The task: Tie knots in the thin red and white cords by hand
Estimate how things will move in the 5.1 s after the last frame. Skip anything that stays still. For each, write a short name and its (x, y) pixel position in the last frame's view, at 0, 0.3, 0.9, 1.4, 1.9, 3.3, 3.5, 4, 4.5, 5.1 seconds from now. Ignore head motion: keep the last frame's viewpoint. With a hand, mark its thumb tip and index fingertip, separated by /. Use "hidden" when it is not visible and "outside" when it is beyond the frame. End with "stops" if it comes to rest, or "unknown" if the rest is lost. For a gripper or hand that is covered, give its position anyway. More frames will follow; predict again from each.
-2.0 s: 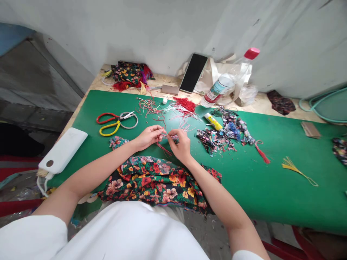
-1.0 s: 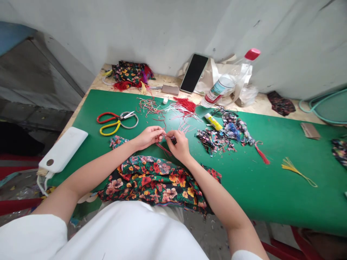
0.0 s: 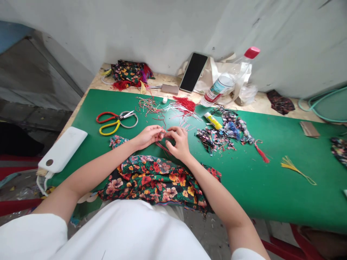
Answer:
left hand: (164, 129)/(163, 131) (164, 129)/(163, 131) (167, 132)/(167, 134) (167, 134)/(167, 137) stops
right hand: (166, 140)/(165, 137) (166, 136)/(166, 138) (166, 135)/(166, 138) (168, 137)/(168, 138) (167, 135)/(169, 138) (167, 134)/(168, 138) stops

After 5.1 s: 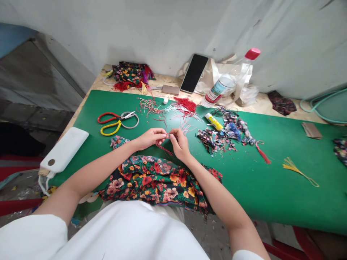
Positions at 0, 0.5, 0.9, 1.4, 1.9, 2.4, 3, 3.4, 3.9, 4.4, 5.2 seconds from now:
left hand: (168, 135)/(166, 138) (168, 136)/(165, 138) (168, 136)/(166, 139) (168, 136)/(166, 138) (169, 136)/(166, 139) (169, 135)/(166, 137) (166, 130)/(165, 132) stops
right hand: (171, 134)/(169, 135) (167, 136)/(168, 136) (167, 136)/(168, 137) (168, 135)/(169, 137) (169, 135)/(170, 138) (167, 136)/(168, 136) (162, 141)/(166, 148) (160, 145)/(164, 151) (163, 140)/(164, 144) (168, 136)/(168, 138) (175, 132)/(173, 135)

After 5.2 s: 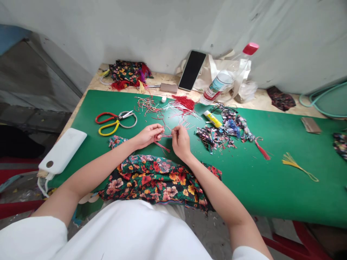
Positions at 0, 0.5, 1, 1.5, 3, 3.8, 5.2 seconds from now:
left hand: (164, 129)/(162, 130) (165, 129)/(164, 131) (165, 129)/(164, 131) (165, 130)/(164, 132) (167, 132)/(163, 133) (167, 133)/(164, 135) (168, 136)/(166, 138)
right hand: (174, 131)/(172, 133) (171, 132)/(171, 134) (168, 134)/(168, 134) (166, 137)/(167, 136) (168, 134)/(167, 137) stops

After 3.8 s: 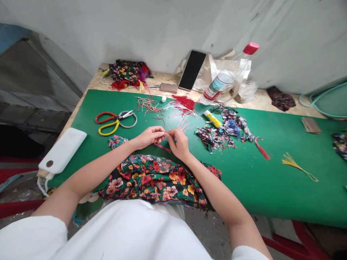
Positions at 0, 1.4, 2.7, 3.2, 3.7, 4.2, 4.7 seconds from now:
left hand: (167, 133)/(164, 135) (168, 136)/(166, 138) (166, 133)/(165, 136) (167, 140)/(166, 143) (165, 131)/(163, 135) (162, 127)/(160, 129) (163, 128)/(160, 130)
right hand: (167, 134)/(167, 137) (169, 134)/(168, 137) (166, 136)/(165, 134) (161, 142)/(168, 146) (163, 140)/(165, 147) (166, 136)/(171, 144) (170, 133)/(170, 138)

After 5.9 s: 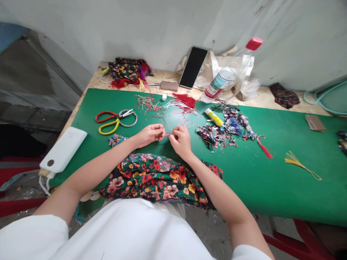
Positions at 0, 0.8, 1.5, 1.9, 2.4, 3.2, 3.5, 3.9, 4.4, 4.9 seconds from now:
right hand: (171, 134)/(176, 141) (170, 131)/(174, 136) (166, 133)/(166, 132) (165, 135)/(165, 132) (169, 132)/(169, 131) (172, 129)/(172, 130) (173, 129)/(171, 131) (169, 132)/(168, 134) stops

